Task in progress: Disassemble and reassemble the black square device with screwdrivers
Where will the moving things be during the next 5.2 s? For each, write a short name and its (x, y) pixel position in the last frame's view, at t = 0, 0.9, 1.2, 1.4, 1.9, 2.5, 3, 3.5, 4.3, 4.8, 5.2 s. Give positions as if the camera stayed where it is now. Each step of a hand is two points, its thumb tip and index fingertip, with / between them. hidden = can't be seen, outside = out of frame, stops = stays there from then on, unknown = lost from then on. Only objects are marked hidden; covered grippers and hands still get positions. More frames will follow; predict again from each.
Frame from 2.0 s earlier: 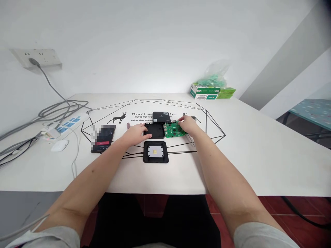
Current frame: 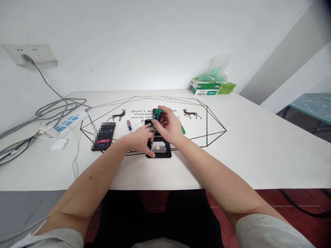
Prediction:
green and black screwdriver: (157, 118) (153, 122) (155, 121) (154, 121) (154, 121) (154, 122) (155, 121) (156, 121) (153, 124) (155, 125) (155, 126)
left hand: (154, 157)/(153, 145) (155, 158)/(159, 130) stops
right hand: (154, 121)/(156, 108) (150, 126)/(149, 112) (150, 125)/(150, 111) (150, 126)/(150, 112) (150, 126)/(150, 112) (149, 126)/(151, 114) (149, 126)/(151, 113) (149, 126)/(152, 112) (153, 125)/(148, 116) (158, 118)/(152, 117) (158, 117)/(154, 117)

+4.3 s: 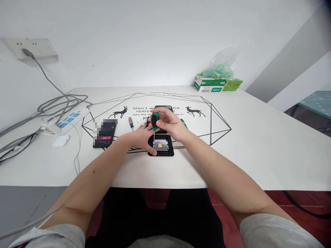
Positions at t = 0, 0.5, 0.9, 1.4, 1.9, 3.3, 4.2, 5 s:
right hand: (155, 123)/(151, 113) (161, 115)/(155, 114) (161, 114)/(156, 114) (163, 111)/(157, 112) (164, 110)/(157, 109) (163, 111)/(158, 110) (160, 112)/(158, 110) (159, 112)/(159, 108)

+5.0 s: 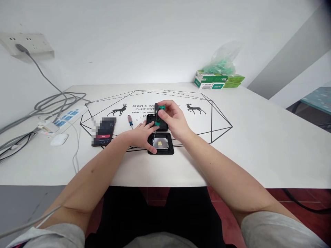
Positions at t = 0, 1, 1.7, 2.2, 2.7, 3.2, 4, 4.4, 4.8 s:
green and black screwdriver: (160, 117) (161, 116) (164, 113) (170, 108) (168, 110) stops
tiny screw: hidden hidden (154, 137) (155, 129) (141, 121) hidden hidden hidden hidden
left hand: (156, 153)/(158, 126) (156, 153)/(158, 126) (156, 154)/(158, 126) (156, 134)/(153, 135) (139, 121)/(141, 124) unknown
right hand: (159, 110)/(159, 106) (161, 108)/(160, 104) (162, 107)/(166, 99) (170, 101)/(173, 95) (167, 104)/(172, 98) (165, 106)/(169, 100) stops

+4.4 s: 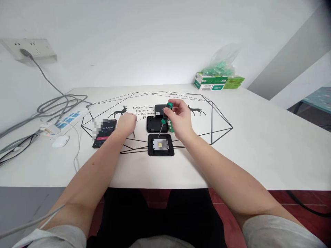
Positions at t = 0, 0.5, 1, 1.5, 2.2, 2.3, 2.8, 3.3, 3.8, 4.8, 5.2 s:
green and black screwdriver: (167, 114) (167, 113) (159, 120) (156, 123) (155, 129) (155, 130) (156, 127) stops
left hand: (133, 120)/(135, 122) (133, 116)/(136, 116) unknown
right hand: (164, 109)/(168, 102) (164, 109)/(168, 102) (155, 115)/(159, 107) (151, 122)/(154, 112) (157, 123)/(151, 123) (157, 120)/(151, 123) (157, 118)/(152, 118) (159, 114)/(153, 118) stops

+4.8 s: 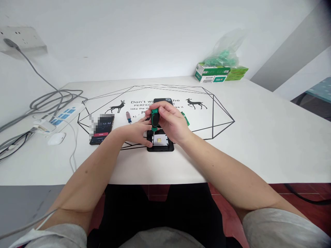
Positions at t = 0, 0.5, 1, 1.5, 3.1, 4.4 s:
green and black screwdriver: (155, 120) (155, 120) (155, 119) (156, 119) (159, 113) (170, 104)
tiny screw: hidden hidden hidden hidden (155, 141) (136, 116)
left hand: (151, 147)/(160, 131) (151, 147)/(161, 130) (151, 147)/(161, 130) (151, 147)/(160, 130) (151, 147)/(159, 131) (133, 115)/(134, 117)
right hand: (157, 107)/(151, 109) (157, 108)/(152, 110) (156, 107)/(151, 108) (154, 109)/(153, 108) (157, 106)/(159, 97) (171, 98)/(173, 90)

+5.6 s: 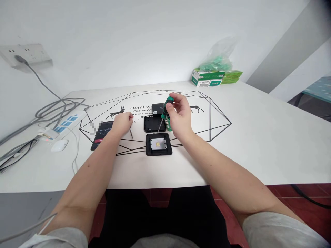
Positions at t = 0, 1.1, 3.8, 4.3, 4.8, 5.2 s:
green and black screwdriver: (166, 109) (166, 110) (162, 121) (162, 121) (163, 122) (166, 123)
right hand: (167, 102)/(168, 96) (165, 103)/(166, 97) (160, 117)/(156, 110) (160, 118)/(156, 110) (155, 118)/(160, 115) (166, 112)/(165, 115)

